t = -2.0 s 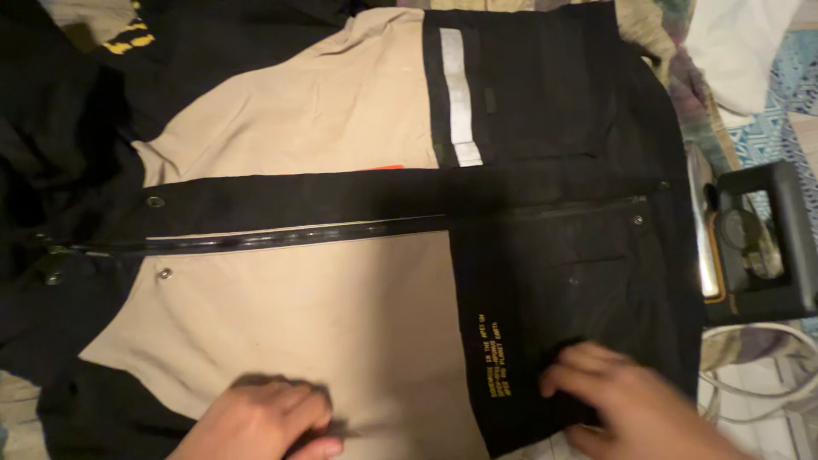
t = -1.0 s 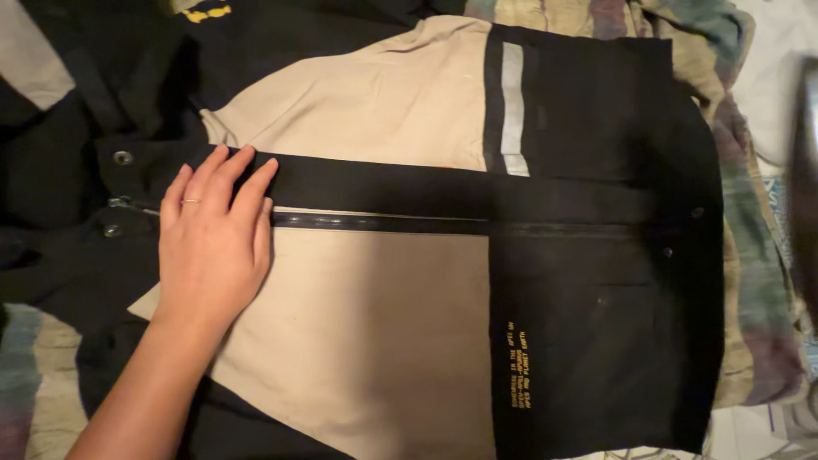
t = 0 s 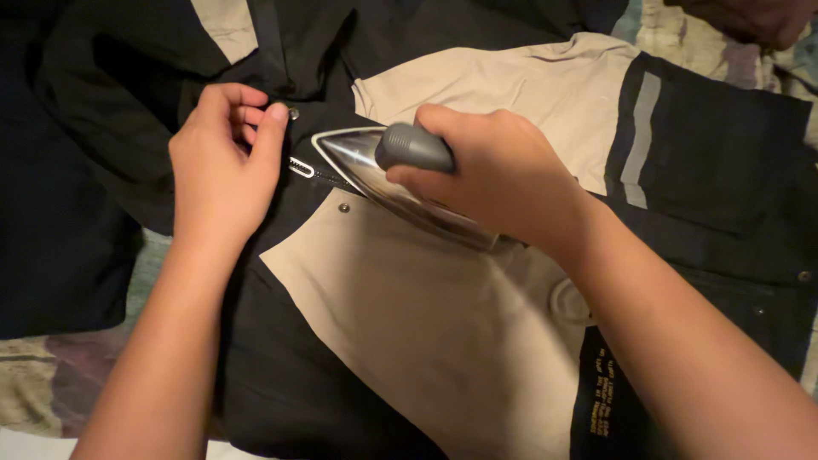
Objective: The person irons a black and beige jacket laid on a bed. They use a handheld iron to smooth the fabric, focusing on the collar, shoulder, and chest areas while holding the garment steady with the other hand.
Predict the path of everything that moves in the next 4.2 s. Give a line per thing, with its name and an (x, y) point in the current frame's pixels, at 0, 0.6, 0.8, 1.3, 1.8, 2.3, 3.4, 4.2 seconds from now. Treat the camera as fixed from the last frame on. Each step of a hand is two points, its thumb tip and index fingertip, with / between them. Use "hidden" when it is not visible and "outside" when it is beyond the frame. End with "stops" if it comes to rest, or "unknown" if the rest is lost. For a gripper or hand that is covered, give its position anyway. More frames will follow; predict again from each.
grey and chrome clothes iron: (428, 183) (411, 171) (411, 166) (404, 159) (413, 160) (420, 163) (431, 161) (435, 199)
left hand: (286, 107)/(260, 101) (264, 112)/(279, 104) (265, 112)/(282, 93) (264, 126)/(290, 100) (276, 138)/(300, 124) (280, 134)/(299, 119) (267, 113)/(278, 96) (263, 106)/(254, 92)
right hand: (387, 179)/(420, 156) (369, 153)/(431, 141) (371, 145)/(429, 135) (357, 138)/(422, 130) (368, 139)/(428, 135) (377, 147)/(431, 141) (384, 148)/(423, 140) (399, 206)/(441, 189)

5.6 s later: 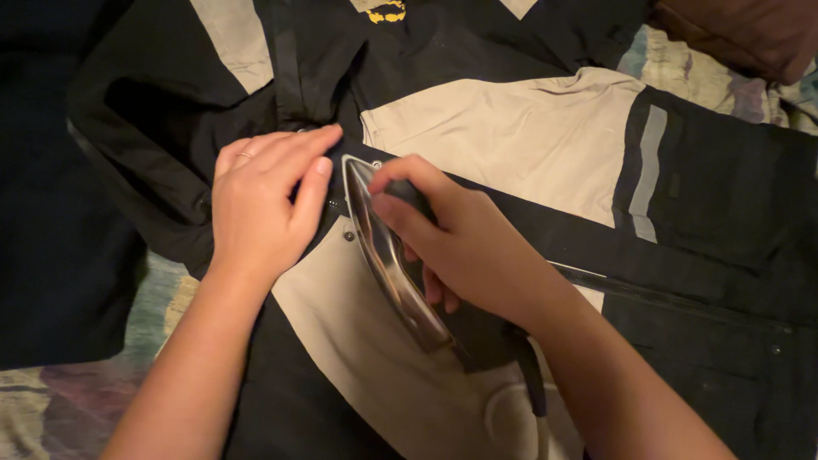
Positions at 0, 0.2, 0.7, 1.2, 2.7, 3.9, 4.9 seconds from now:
grey and chrome clothes iron: (424, 266) (411, 251) (466, 289) (449, 253) (487, 300) (453, 256) (441, 251)
left hand: (325, 163)/(334, 137) (311, 156)/(328, 129) (339, 175)/(353, 156) (352, 181)/(360, 164) (356, 188)/(362, 161) (350, 183)/(365, 167) (347, 190)/(362, 174)
right hand: (384, 210)/(375, 197) (366, 183)/(361, 179) (429, 216)/(431, 214) (417, 171)/(418, 175) (456, 225)/(455, 221) (419, 179)/(420, 179) (410, 173)/(409, 173)

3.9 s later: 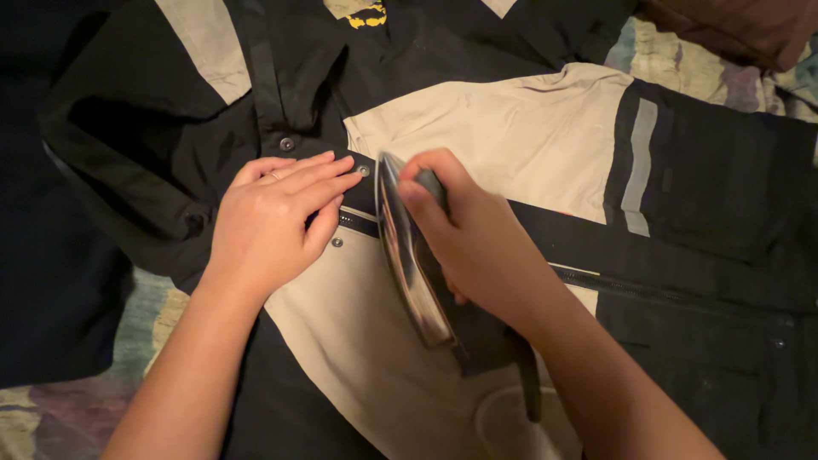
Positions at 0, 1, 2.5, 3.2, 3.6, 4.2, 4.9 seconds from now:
grey and chrome clothes iron: (442, 266) (430, 262) (459, 332) (456, 310) (460, 329) (454, 289) (449, 290)
right hand: (405, 190)/(406, 189) (395, 184)/(395, 184) (434, 247)/(431, 252) (414, 234)/(413, 238) (436, 245)/(434, 250) (435, 199)/(432, 204) (419, 205)/(418, 209)

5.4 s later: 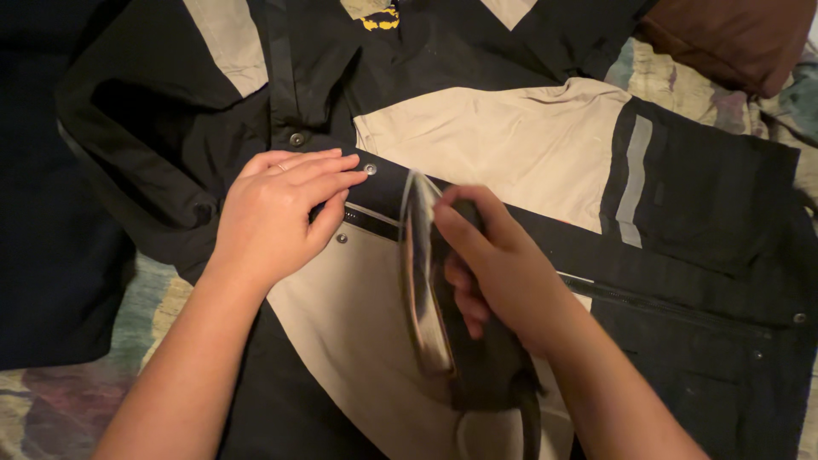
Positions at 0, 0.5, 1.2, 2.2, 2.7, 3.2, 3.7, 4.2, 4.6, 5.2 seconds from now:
grey and chrome clothes iron: (458, 294) (470, 318) (479, 306) (494, 320) (501, 331) (506, 320) (516, 337) (497, 278) (514, 310) (499, 266)
left hand: (343, 190)/(358, 176) (359, 218)/(388, 194) (387, 224)/(405, 191) (389, 224)/(407, 193) (389, 238)/(418, 197) (399, 237)/(436, 198) stops
right hand: (439, 210)/(433, 216) (454, 237)/(451, 243) (469, 222)/(465, 228) (486, 244)/(479, 248) (492, 256)/(485, 256) (502, 246)/(497, 245) (510, 260)/(503, 264) (494, 194)/(485, 198) (508, 229)/(502, 233) (492, 181)/(483, 187)

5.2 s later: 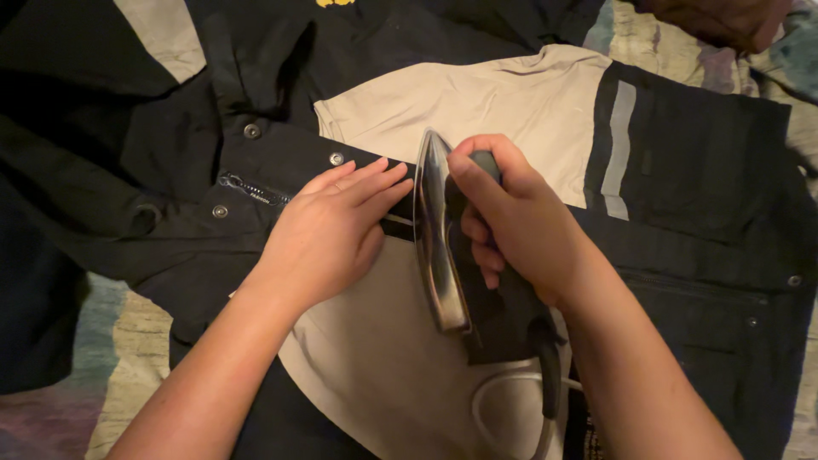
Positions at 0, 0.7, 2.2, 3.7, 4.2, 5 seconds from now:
grey and chrome clothes iron: (473, 253) (516, 313) (506, 254) (533, 292) (546, 307) (540, 288)
left hand: (373, 227)/(404, 183) (386, 222)/(405, 183) (387, 218)/(404, 185) (385, 219)/(403, 187) (385, 226)/(418, 189) (418, 230)/(439, 198)
right hand: (458, 163)/(450, 170) (505, 243)/(494, 240) (485, 175)/(474, 182) (502, 216)/(499, 217) (505, 261)/(504, 257) (500, 227)/(506, 220)

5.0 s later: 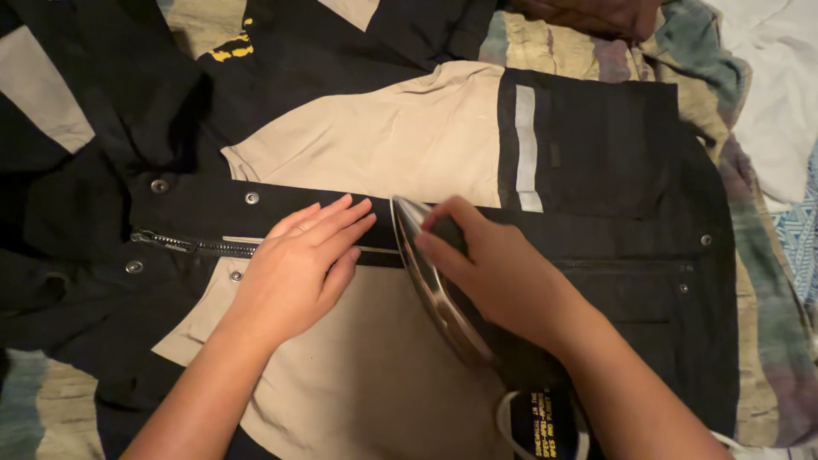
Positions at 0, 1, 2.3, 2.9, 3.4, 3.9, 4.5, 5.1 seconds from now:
grey and chrome clothes iron: (470, 289) (482, 295) (504, 288) (474, 263) (498, 276) (496, 252) (496, 260) (506, 248)
right hand: (421, 237)/(431, 229) (429, 247)/(441, 233) (457, 241)/(471, 228) (425, 208)/(437, 208) (443, 283)/(450, 251) (438, 243)/(492, 235) (437, 261)/(501, 253) (446, 221)/(500, 227)

